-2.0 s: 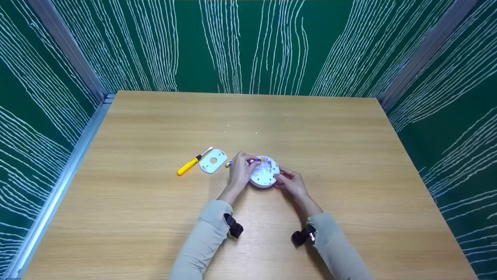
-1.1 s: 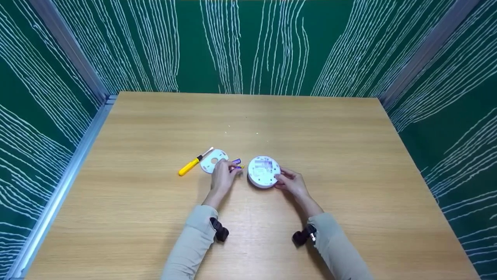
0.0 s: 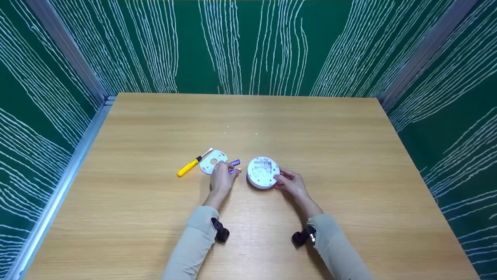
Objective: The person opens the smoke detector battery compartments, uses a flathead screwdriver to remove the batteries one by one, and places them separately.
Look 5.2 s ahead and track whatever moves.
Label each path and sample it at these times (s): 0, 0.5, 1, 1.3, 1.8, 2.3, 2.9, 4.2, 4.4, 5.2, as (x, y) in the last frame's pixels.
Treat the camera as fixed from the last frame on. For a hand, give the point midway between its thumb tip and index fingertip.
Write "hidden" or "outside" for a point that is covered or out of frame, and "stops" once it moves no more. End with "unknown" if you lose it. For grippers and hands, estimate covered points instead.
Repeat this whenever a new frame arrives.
white cover plate with center hole: (214, 161) (214, 161) (214, 160) (214, 161) (215, 161) (216, 160) (215, 162) (229, 163) (232, 164) (243, 167)
yellow-handled screwdriver: (193, 164) (193, 164) (193, 164) (193, 164) (191, 164) (187, 158) stops
left hand: (247, 169) (241, 167) (231, 164) (227, 162) (225, 162) (226, 161) (225, 162) (237, 165) (240, 166) (252, 168)
right hand: (287, 171) (286, 171) (286, 171) (287, 171) (287, 171) (287, 171) (287, 171) (286, 171) (286, 172) (284, 182)

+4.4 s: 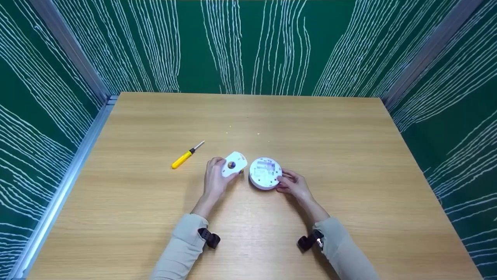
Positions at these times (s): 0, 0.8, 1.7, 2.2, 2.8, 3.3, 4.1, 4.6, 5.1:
white cover plate with center hole: (234, 164) (245, 167) (261, 169) (266, 171) stops
left hand: (242, 166) (254, 168) (269, 170) (274, 172) (276, 173) (275, 173) (275, 173) (268, 168) (265, 170)
right hand: (288, 172) (285, 182) (281, 193) (288, 187) (292, 175) (292, 169) (288, 164) stops

